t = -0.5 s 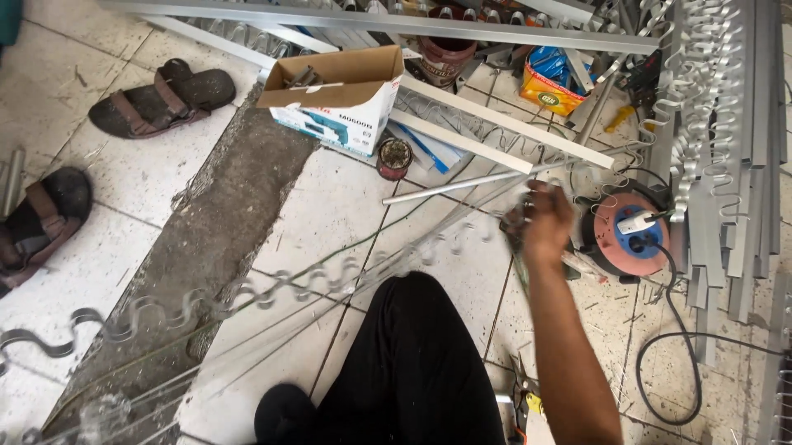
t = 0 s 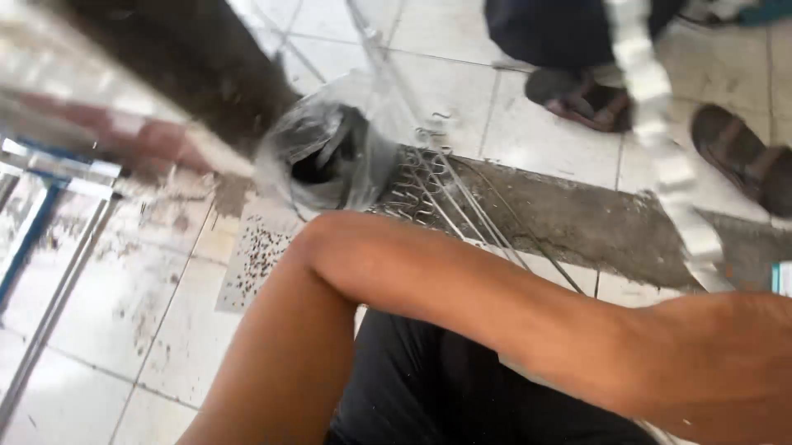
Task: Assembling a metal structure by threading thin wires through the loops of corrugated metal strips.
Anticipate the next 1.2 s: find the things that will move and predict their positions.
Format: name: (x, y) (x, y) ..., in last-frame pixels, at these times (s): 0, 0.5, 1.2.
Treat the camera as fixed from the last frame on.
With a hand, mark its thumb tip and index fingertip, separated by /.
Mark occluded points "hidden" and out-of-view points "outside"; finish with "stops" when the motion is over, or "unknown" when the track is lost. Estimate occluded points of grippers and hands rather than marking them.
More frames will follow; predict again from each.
long corrugated metal strip: (662, 148) (500, 282) (547, 271)
left hand: (744, 371)/(738, 372) (424, 78)/(423, 76) outside

